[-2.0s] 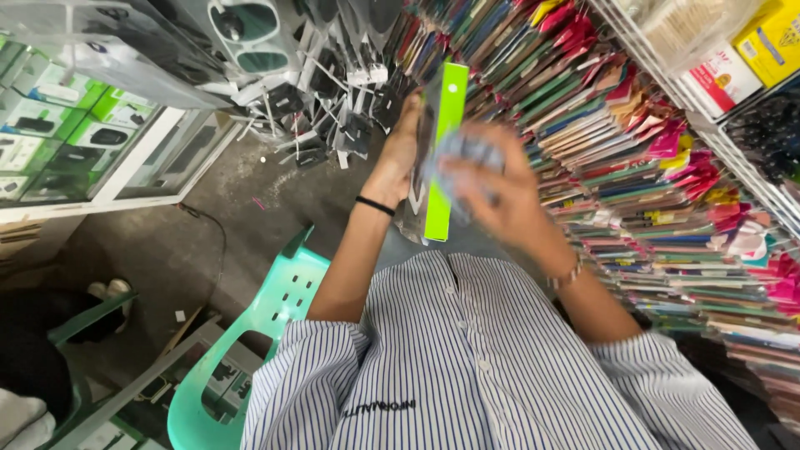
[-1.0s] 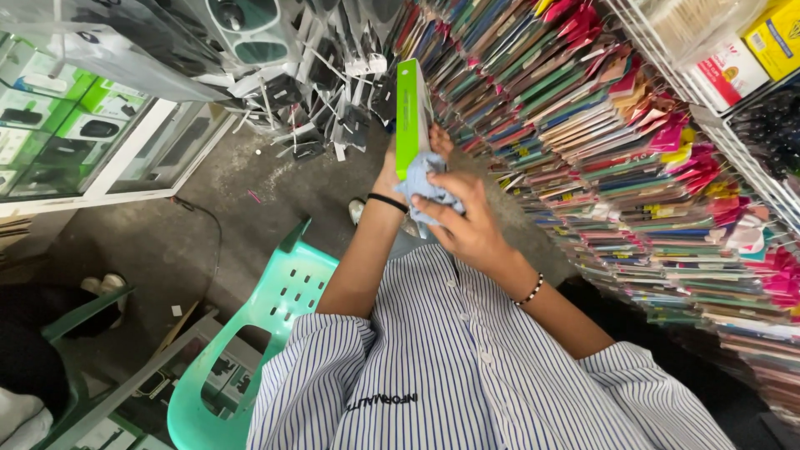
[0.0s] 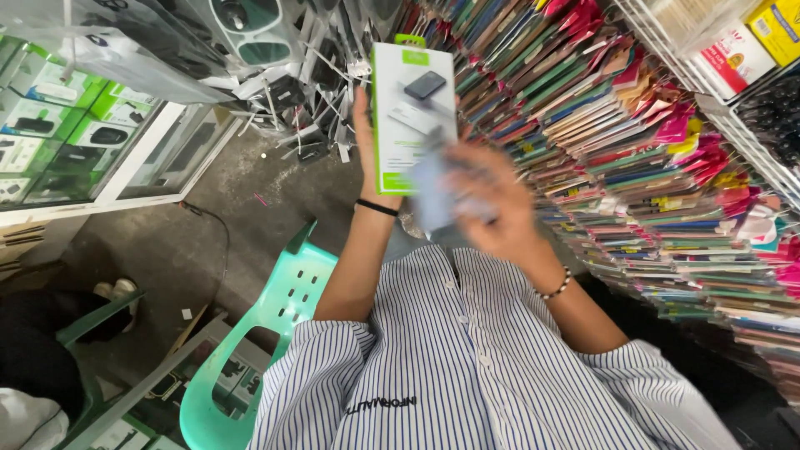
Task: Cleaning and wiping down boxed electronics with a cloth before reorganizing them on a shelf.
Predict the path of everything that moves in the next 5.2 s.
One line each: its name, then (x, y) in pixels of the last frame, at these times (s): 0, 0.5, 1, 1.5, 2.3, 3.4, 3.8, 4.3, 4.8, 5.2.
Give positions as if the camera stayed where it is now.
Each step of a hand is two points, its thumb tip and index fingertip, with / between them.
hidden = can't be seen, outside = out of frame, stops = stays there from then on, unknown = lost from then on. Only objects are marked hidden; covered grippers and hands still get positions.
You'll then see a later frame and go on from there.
green and white power bank box: (414, 120) (430, 143) (418, 143) (392, 149) (402, 152) (419, 142) (424, 131) (429, 127) (463, 156) (457, 160)
light blue cloth: (444, 194) (438, 111) (444, 142) (439, 137) (427, 157) (370, 210) (394, 203) (435, 182) (519, 129) (490, 143)
left hand: (353, 92)/(425, 73) (401, 101)/(444, 92) (375, 100)/(428, 88) (347, 115)/(391, 103) (358, 113)/(412, 102) (378, 103)/(430, 100) (382, 88)/(434, 82) (382, 93)/(438, 74) (457, 166)/(485, 92) (453, 164)/(476, 92)
right hand: (461, 209)/(448, 181) (434, 110)/(416, 73) (493, 120)/(472, 61) (481, 136)/(500, 74) (449, 150)/(460, 88) (382, 230)/(353, 204) (413, 207)/(390, 172) (439, 185)/(450, 139) (530, 133)/(554, 89) (500, 157)/(492, 128)

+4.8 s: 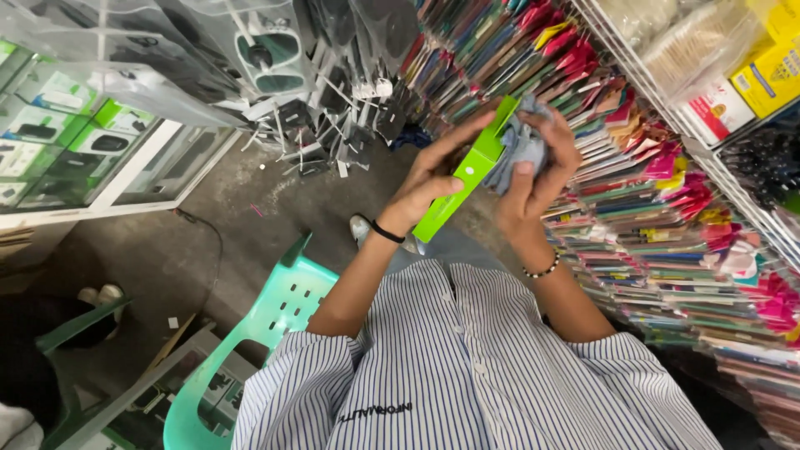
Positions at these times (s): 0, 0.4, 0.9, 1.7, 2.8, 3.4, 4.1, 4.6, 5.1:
green and white power bank box: (465, 172) (459, 176) (441, 178) (419, 199) (335, 178) (395, 181) (392, 176) (404, 154) (469, 106)
light blue cloth: (520, 150) (492, 161) (490, 131) (438, 168) (325, 187) (390, 193) (407, 133) (435, 207) (558, 133)
left hand: (460, 183)/(487, 114) (455, 180)/(479, 113) (449, 169)/(444, 111) (412, 154)/(417, 115) (281, 148)/(325, 131) (336, 160)/(375, 132) (335, 157)/(373, 132) (348, 142)/(391, 124) (440, 112)/(395, 90)
right hand: (530, 155)/(554, 114) (501, 175)/(494, 148) (485, 127)/(501, 105) (418, 176)/(441, 138) (343, 228)/(317, 189) (400, 230)/(373, 201) (412, 147)/(416, 98) (443, 221)/(443, 191) (548, 143)/(571, 107)

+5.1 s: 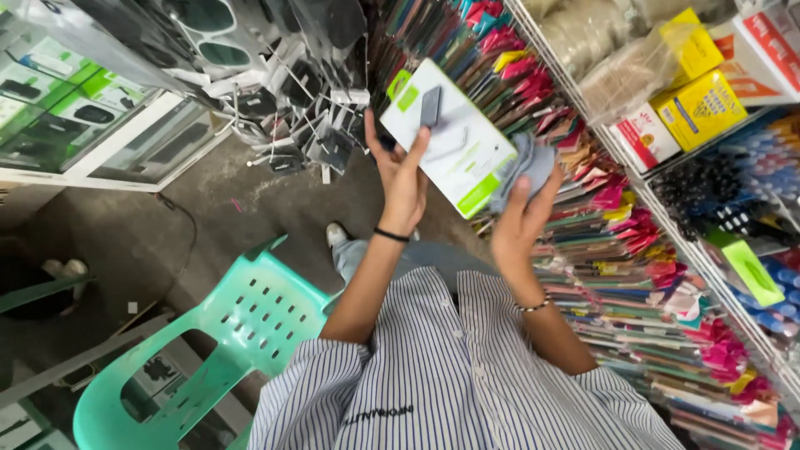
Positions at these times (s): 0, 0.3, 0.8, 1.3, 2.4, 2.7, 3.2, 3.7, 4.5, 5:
green and white power bank box: (448, 138) (441, 143) (493, 165) (655, 97) hidden hidden hidden outside hidden hidden
light blue cloth: (525, 171) (496, 190) (471, 181) (612, 159) outside outside outside outside outside outside
green and white power bank box: (750, 271) (750, 271) (750, 271) (750, 271) (750, 271) (750, 271) (750, 271) (750, 271) outside (764, 170)
left hand: (420, 140)/(381, 114) (411, 125)/(421, 110) (443, 139)/(463, 131) (634, 122)/(648, 63) unknown
right hand: (516, 180)/(538, 149) (500, 186)/(508, 150) (463, 210)/(473, 165) (565, 167)/(641, 121) outside unknown

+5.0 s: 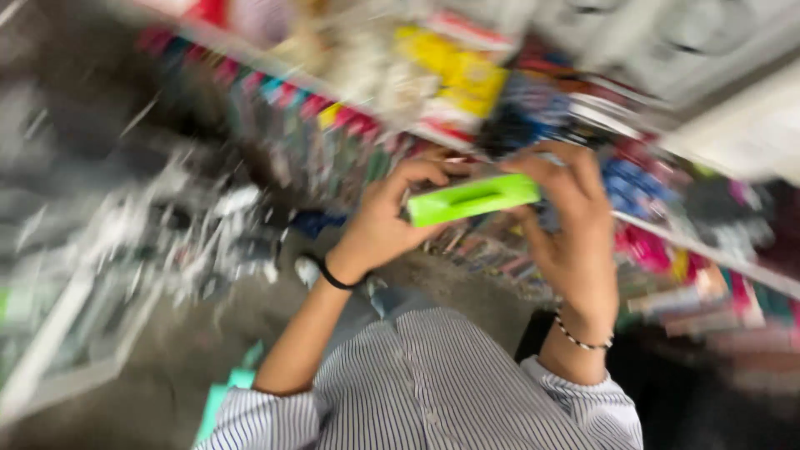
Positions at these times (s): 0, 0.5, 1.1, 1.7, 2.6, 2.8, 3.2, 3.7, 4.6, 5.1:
light blue cloth: (550, 160) (143, 352) (121, 423) (213, 347) (229, 267) (178, 341) (190, 357) (239, 306) (191, 356) (175, 404)
green and white power bank box: (472, 200) (107, 424) outside (154, 359) (158, 375) (129, 394) (135, 382) (160, 372) (158, 376) (195, 332)
left hand: (457, 229)/(443, 180) (174, 407)/(149, 390) (160, 446)/(112, 437) (225, 363)/(183, 322) (215, 376)/(180, 338) (207, 373)/(170, 337) (213, 364)/(184, 333) (221, 363)/(205, 328) (226, 357)/(195, 324) (239, 333)/(219, 297)
right hand: (515, 202)/(521, 158) (151, 374)/(91, 363) (142, 420)/(80, 440) (213, 363)/(197, 350) (225, 276)/(231, 253) (184, 357)/(173, 333) (197, 382)/(185, 372) (235, 312)/(237, 305) (196, 389)/(178, 383) (179, 424)/(162, 413)

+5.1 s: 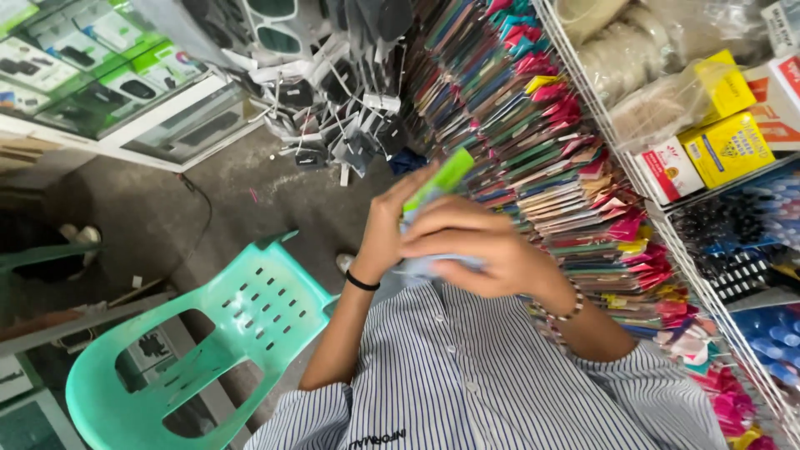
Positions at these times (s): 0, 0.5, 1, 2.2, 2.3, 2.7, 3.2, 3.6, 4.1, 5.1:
light blue cloth: (431, 250) (506, 155) (521, 140) (544, 130) (467, 156) (517, 176) (552, 142) (628, 162) (603, 256) (706, 161)
green and white power bank box: (435, 190) (498, 180) (508, 188) (486, 159) (497, 137) (500, 137) (498, 171) (539, 196) (594, 186) (557, 239)
left hand: (436, 212)/(436, 167) (472, 158)/(498, 135) (490, 148)/(515, 127) (489, 94)/(522, 89) (486, 81)/(535, 102) (493, 70)/(534, 80) (517, 108)/(550, 107) (559, 129)/(591, 126) (583, 109)/(619, 123) (537, 177)/(591, 184)
right hand: (430, 271)/(413, 251) (499, 187)/(497, 138) (522, 167)/(526, 127) (495, 158)/(538, 120) (430, 188)/(456, 144) (479, 202)/(519, 166) (530, 156)/(580, 121) (592, 171)/(651, 132) (597, 261)/(612, 244) (710, 160)/(754, 131)

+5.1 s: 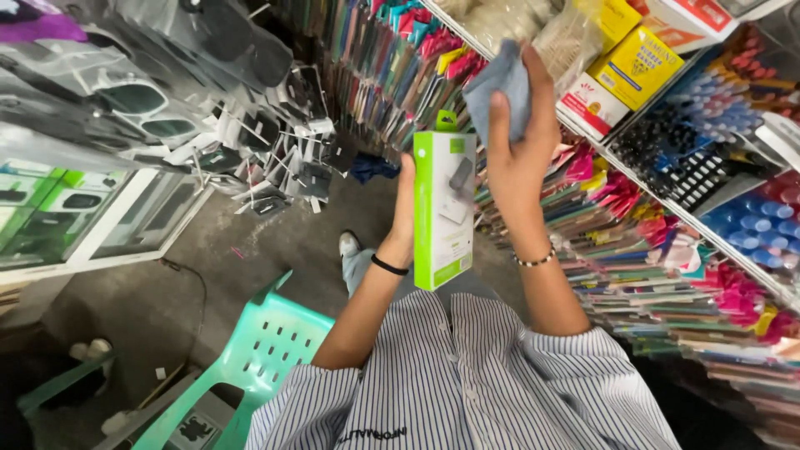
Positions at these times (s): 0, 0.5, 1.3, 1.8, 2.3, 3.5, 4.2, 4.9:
light blue cloth: (499, 96) (412, 173) (441, 192) (472, 135) (446, 198) (417, 198) (457, 150) (460, 208)
green and white power bank box: (444, 209) (428, 191) (421, 177) (432, 182) (396, 157) (428, 162) (432, 174) (434, 163)
left hand: (399, 159)/(457, 147) (385, 144)/(433, 138) (379, 132)/(420, 103) (392, 143)/(439, 130) (344, 120)/(381, 101) (374, 125)/(444, 134) (401, 127)/(446, 125) (452, 141)/(417, 96)
right hand: (497, 95)/(525, 54) (408, 217)/(389, 193) (417, 226)/(427, 181) (465, 147)/(493, 107) (434, 222)/(446, 180) (412, 229)/(400, 191) (439, 184)/(451, 143) (458, 211)/(475, 178)

